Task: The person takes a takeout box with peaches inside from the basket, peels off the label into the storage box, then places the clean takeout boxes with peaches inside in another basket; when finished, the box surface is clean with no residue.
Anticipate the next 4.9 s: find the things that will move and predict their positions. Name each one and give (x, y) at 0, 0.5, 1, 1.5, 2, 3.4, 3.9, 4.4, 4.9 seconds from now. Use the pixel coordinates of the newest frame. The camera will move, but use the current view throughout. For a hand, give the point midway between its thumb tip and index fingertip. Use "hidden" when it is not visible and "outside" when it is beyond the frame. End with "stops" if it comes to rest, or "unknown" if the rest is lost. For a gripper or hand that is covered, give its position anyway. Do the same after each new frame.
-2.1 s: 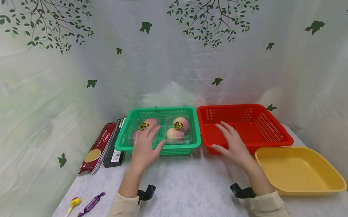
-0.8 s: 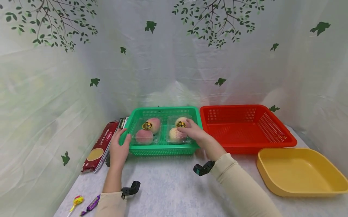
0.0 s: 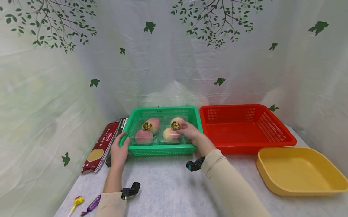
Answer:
clear plastic box of yellowish peaches: (174, 130) (173, 130) (174, 128) (175, 128) (176, 123) (209, 177) (208, 182) stops
black and gold sticker label: (175, 125) (173, 125) (171, 124) (173, 122) (177, 116) (209, 169) (208, 175) stops
left hand: (121, 134) (121, 134) (121, 134) (121, 134) (121, 134) (121, 134) (116, 131) (147, 131) (179, 162)
right hand: (174, 127) (172, 126) (172, 125) (176, 122) (184, 116) (212, 155) (210, 160) stops

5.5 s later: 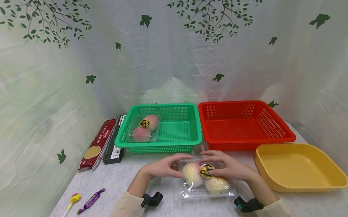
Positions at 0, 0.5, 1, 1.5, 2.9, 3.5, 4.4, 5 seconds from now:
black and gold sticker label: (207, 171) (207, 171) (207, 172) (207, 173) (272, 156) (271, 160) (271, 164) (271, 164)
left hand: (184, 167) (185, 169) (185, 169) (185, 169) (186, 174) (186, 174) (186, 173) (186, 171)
right hand: (199, 167) (199, 170) (200, 169) (200, 167) (264, 153) (262, 157) (268, 150) (275, 130)

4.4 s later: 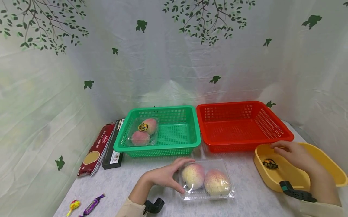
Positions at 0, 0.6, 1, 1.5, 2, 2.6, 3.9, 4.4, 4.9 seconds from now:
clear plastic box of yellowish peaches: (206, 180) (206, 179) (206, 180) (208, 181) (212, 182) (214, 182) (226, 177) (224, 133) (225, 120)
left hand: (185, 175) (185, 174) (185, 173) (185, 173) (189, 170) (193, 164) (203, 164) (204, 128) (211, 115)
right hand: (266, 149) (273, 129) stops

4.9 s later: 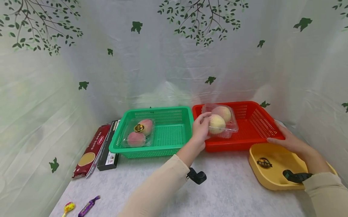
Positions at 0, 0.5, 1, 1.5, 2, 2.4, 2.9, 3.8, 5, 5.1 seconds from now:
clear plastic box of yellowish peaches: (220, 120) (225, 125) (231, 127) (240, 128) stops
left hand: (206, 115) (215, 119) (218, 123) (227, 133) (229, 126) (221, 127) (192, 138) (116, 133) (111, 138) (111, 138)
right hand: (265, 129) (266, 129) (265, 129) (264, 129) (265, 129) (265, 130) (265, 130) (265, 130) (238, 117) (231, 116)

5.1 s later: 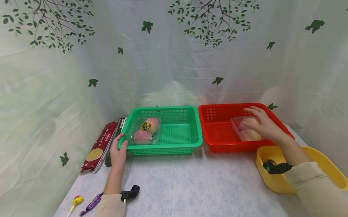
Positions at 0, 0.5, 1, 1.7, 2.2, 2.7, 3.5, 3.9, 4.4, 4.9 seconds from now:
clear plastic box of pink peaches: (146, 131) (146, 131) (146, 131) (146, 131) (146, 131) (150, 132) (158, 131) (160, 130) (162, 124) (169, 129)
black and gold sticker label: (146, 126) (146, 126) (146, 126) (146, 126) (145, 126) (149, 126) (155, 127) (157, 127) (161, 118) (166, 124)
right hand: (238, 117) (198, 115) (169, 124) (155, 129) (152, 128) (155, 129) (159, 129) (162, 128) (167, 123) (171, 125)

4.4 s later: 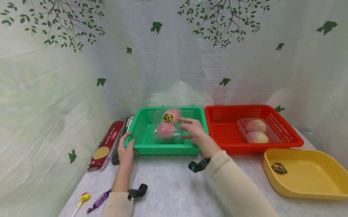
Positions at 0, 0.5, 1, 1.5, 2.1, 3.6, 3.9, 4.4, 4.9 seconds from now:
clear plastic box of pink peaches: (169, 124) (175, 128) (177, 128) (176, 128) (178, 121) (211, 178) (215, 181) (214, 176) (215, 175)
black and gold sticker label: (167, 118) (172, 124) (173, 123) (174, 122) (179, 114) (213, 172) (215, 175) (215, 169) (214, 168)
right hand: (174, 122) (177, 125) (177, 126) (180, 125) (187, 118) (220, 164) (221, 164) (217, 155) (216, 156)

